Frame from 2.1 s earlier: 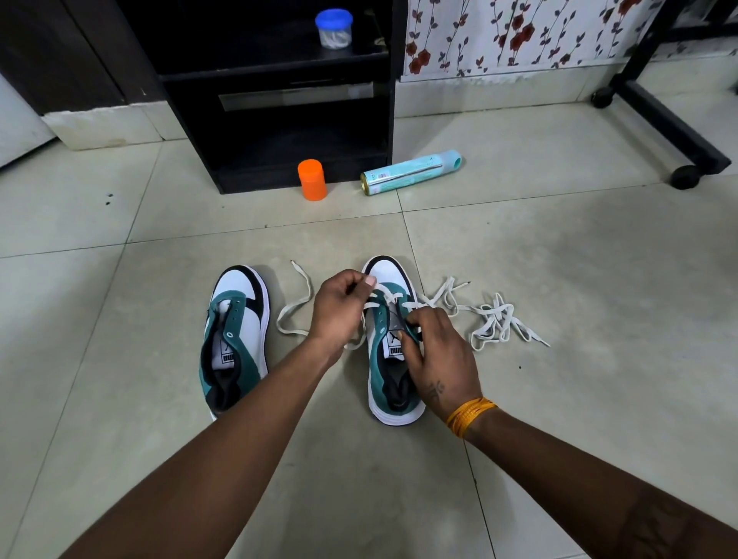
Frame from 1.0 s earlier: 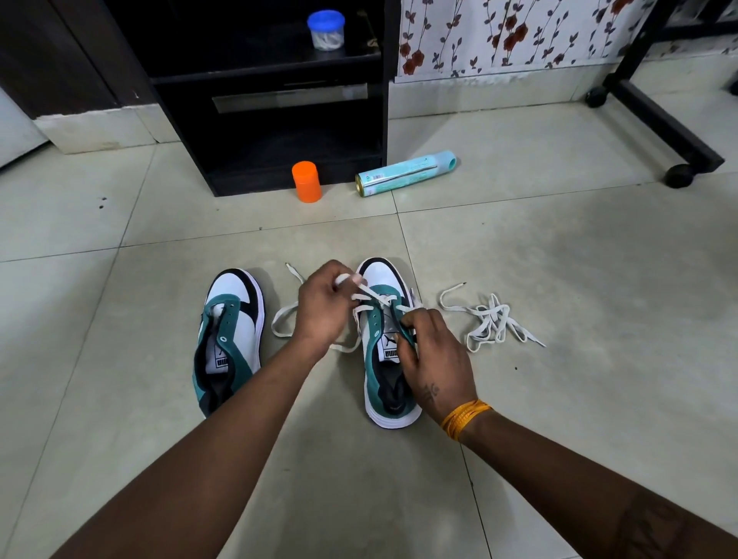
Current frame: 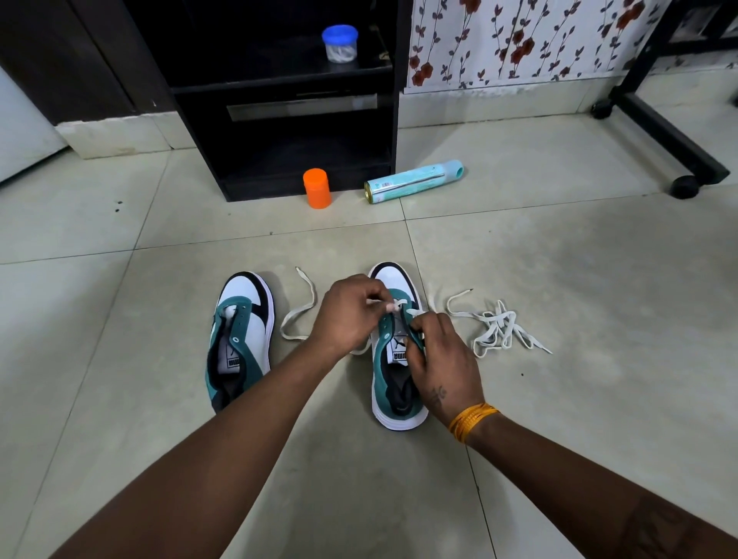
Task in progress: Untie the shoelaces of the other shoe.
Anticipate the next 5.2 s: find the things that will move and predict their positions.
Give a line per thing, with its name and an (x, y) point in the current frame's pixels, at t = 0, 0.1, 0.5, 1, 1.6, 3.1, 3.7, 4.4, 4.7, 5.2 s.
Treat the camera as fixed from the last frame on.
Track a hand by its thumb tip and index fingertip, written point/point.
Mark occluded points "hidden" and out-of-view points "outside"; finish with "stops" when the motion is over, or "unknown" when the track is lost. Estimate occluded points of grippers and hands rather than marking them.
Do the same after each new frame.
white shoelace: (390, 307) (379, 293) (383, 297) (378, 294) (374, 314) (361, 297) (368, 319) (316, 337) (369, 312) (373, 309)
left hand: (389, 303)/(390, 303) (369, 287)/(374, 287) (397, 298)/(393, 298) (395, 298)/(391, 298) (379, 311)/(378, 314) (374, 295)/(372, 288) (372, 305)/(371, 309) (386, 331)/(373, 327) (381, 336)/(372, 340) (376, 335)/(371, 346)
right hand: (413, 342)/(416, 331) (414, 341)/(418, 331) (414, 341)/(417, 331) (413, 342)/(417, 331) (414, 342)/(417, 330) (413, 342)/(417, 331) (415, 342)/(417, 330) (414, 344)/(415, 331) (410, 305)/(407, 303) (409, 294)/(414, 290)

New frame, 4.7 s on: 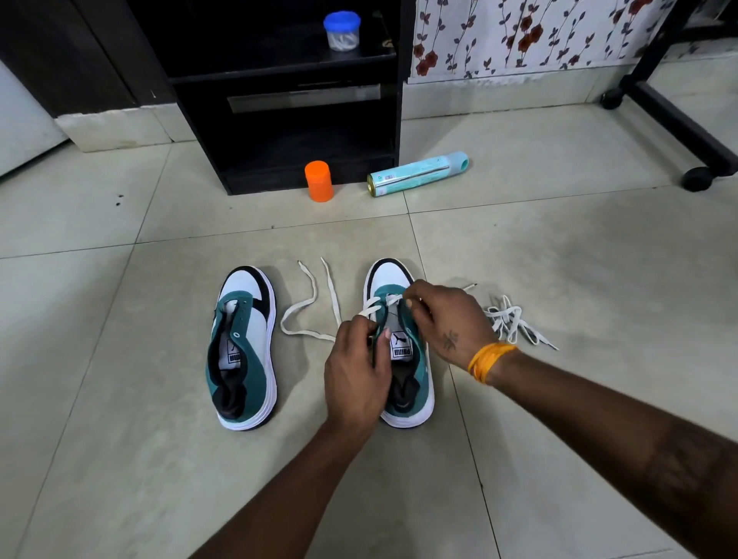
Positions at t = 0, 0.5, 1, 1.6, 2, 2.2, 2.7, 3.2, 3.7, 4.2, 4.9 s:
white shoelace: (371, 308) (375, 304) (382, 304) (375, 307) (381, 304) (379, 307) (376, 308) (375, 307) (378, 306) (376, 306) (412, 297)
right hand: (413, 300)/(410, 298) (412, 289)/(417, 285) (421, 285)/(421, 286) (423, 311)/(414, 303) (418, 293)/(408, 274) (418, 302)/(412, 292) (417, 300)/(411, 286) (415, 302)/(412, 292) (416, 295)/(414, 281) (410, 303)/(404, 287) (434, 310)/(430, 297)

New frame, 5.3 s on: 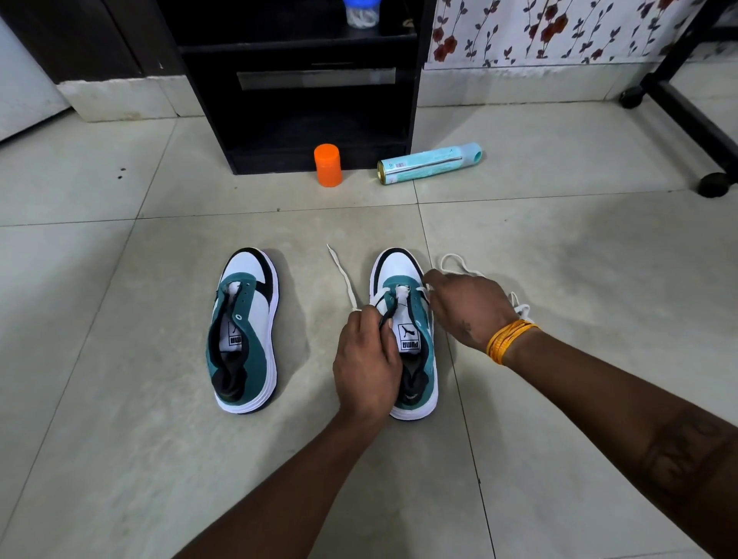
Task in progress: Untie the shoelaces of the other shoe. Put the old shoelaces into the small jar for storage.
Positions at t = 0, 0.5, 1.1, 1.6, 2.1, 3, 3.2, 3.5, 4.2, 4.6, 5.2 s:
white shoelace: (429, 286) (442, 271) (433, 283) (438, 282) (441, 280) (451, 285) (455, 283) (459, 272) (500, 248) (499, 268) (508, 293)
white shoelace: (521, 309) (521, 309) (521, 309) (521, 309) (521, 309) (521, 309) (521, 309) (536, 304) outside hidden hidden
left hand: (384, 322)/(379, 329) (384, 322)/(378, 331) (381, 321)/(377, 332) (381, 323)/(377, 332) (382, 322)/(379, 332) (400, 305)/(386, 310) (424, 282)/(416, 285) (450, 264)/(445, 267) (496, 202)/(516, 233) (503, 257)/(509, 249) (476, 231)/(494, 252)
right hand: (434, 294)/(436, 284) (433, 295)/(435, 284) (426, 287)/(432, 287) (433, 294)/(437, 294) (437, 296)/(442, 282) (448, 303)/(467, 282) (448, 309)/(487, 278) (454, 291)/(476, 279) (499, 245)/(502, 252) (501, 290)/(504, 272) (510, 301)/(495, 292)

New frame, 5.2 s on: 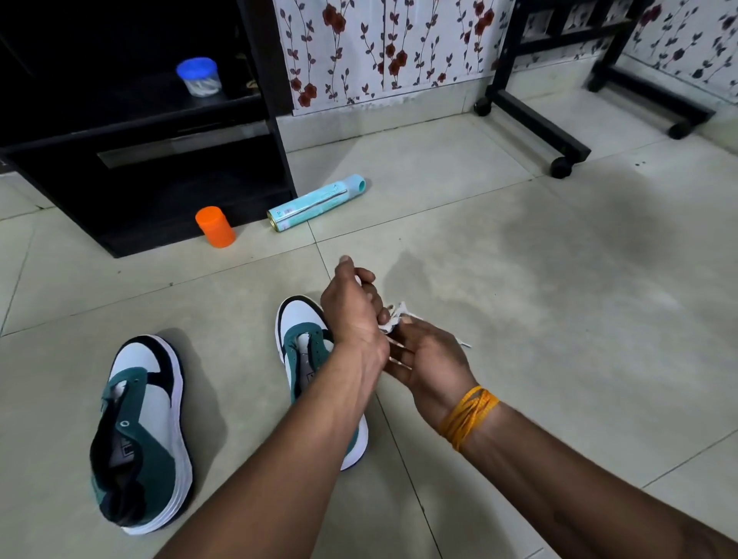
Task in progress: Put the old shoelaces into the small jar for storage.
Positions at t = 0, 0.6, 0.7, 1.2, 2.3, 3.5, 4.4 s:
white shoelace: (394, 318) (402, 315) (408, 336) (406, 325) (399, 337) hidden (423, 335)
white shoelace: (398, 320) (409, 337) (410, 339) hidden (399, 348) hidden (428, 338)
small clear plastic jar: (203, 84) (203, 84) (203, 84) (203, 84) (203, 84) (203, 84) (331, 230)
blue jar lid: (197, 68) (197, 68) (197, 68) (197, 68) (197, 68) (192, 63) (330, 206)
left hand: (351, 267)/(371, 284) (390, 293)/(401, 320) (382, 290)/(391, 317) (391, 291)/(406, 307) (364, 299)/(369, 295) (184, 85)/(180, 69) (336, 235)/(327, 225)
right hand: (399, 324)/(384, 320) (414, 331)/(400, 330) (435, 318)/(422, 315) (410, 335)/(402, 322) (395, 303)/(385, 299) (208, 91)/(207, 63) (351, 234)/(343, 205)

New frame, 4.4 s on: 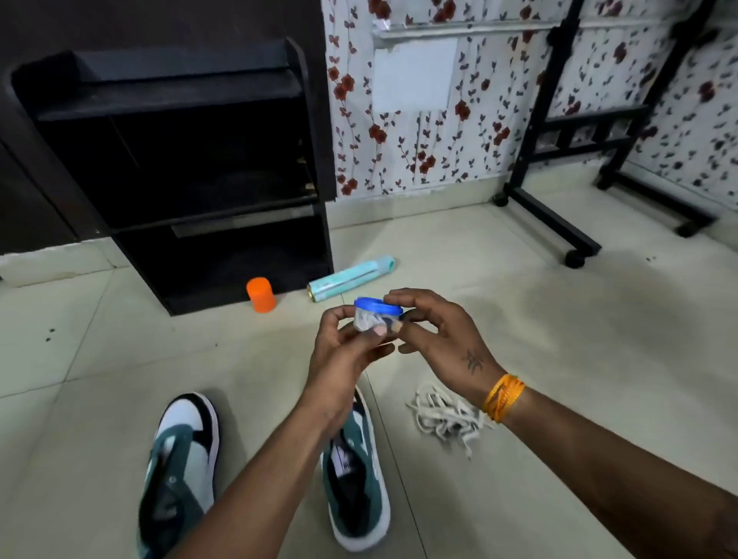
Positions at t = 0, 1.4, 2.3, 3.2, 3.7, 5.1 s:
small clear plastic jar: (375, 323) (465, 492) (454, 508) (445, 503) (452, 524) (447, 525)
blue jar lid: (378, 307) (493, 459) hidden outside stops
coiled bundle of white laces: (371, 322) (486, 509) (479, 527) (494, 504) (503, 520) (513, 521)
left hand: (381, 330)/(371, 317) (485, 526)/(466, 468) (464, 529)/(454, 470) (465, 532)/(438, 484) outside/(438, 493) (431, 427)/(434, 407)
right hand: (393, 330)/(388, 305) (515, 447)/(503, 446) (478, 505)/(487, 511) (493, 496)/(495, 508) (492, 512)/(511, 520) (450, 420)/(455, 420)

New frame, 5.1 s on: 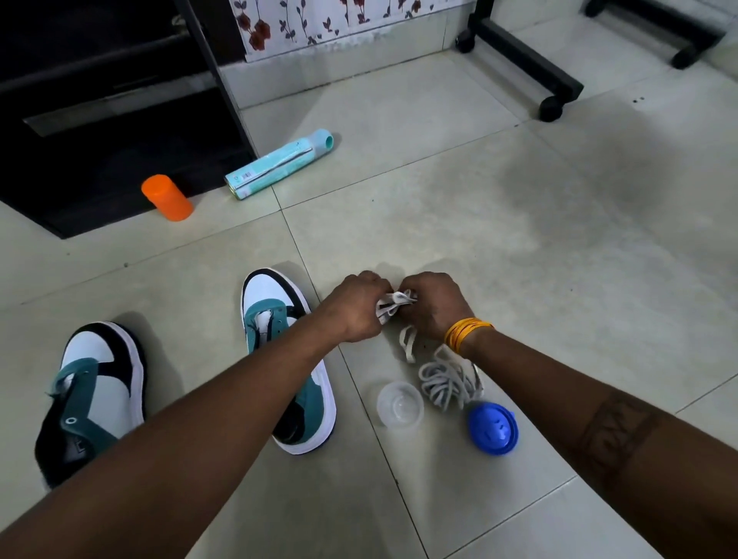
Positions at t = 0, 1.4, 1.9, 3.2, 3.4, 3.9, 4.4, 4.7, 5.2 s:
white shoelace: (395, 305) (320, 340) (314, 351) (333, 357) (338, 371) (381, 395) (423, 396) (412, 405) (418, 390)
white shoelace: (398, 309) hidden (311, 360) hidden hidden (381, 413) (426, 415) (415, 425) (422, 405)
small clear plastic jar: (400, 406) (400, 406) (400, 406) (400, 406) (400, 406) (400, 406) (404, 407) (382, 361) (396, 372)
left hand: (380, 317)/(384, 296) (322, 280)/(341, 306) (280, 266)/(297, 307) (337, 294)/(345, 316) (334, 303)/(348, 324) (358, 335)/(373, 333) (420, 436)/(388, 391) (394, 377)/(370, 333) (402, 381)/(408, 339)
right hand: (401, 307)/(406, 306) (341, 320)/(342, 311) (357, 318)/(343, 302) (352, 352)/(351, 344) (348, 355)/(351, 344) (387, 368)/(393, 358) (428, 369)/(433, 360) (423, 371)/(427, 364) (410, 365)/(428, 351)

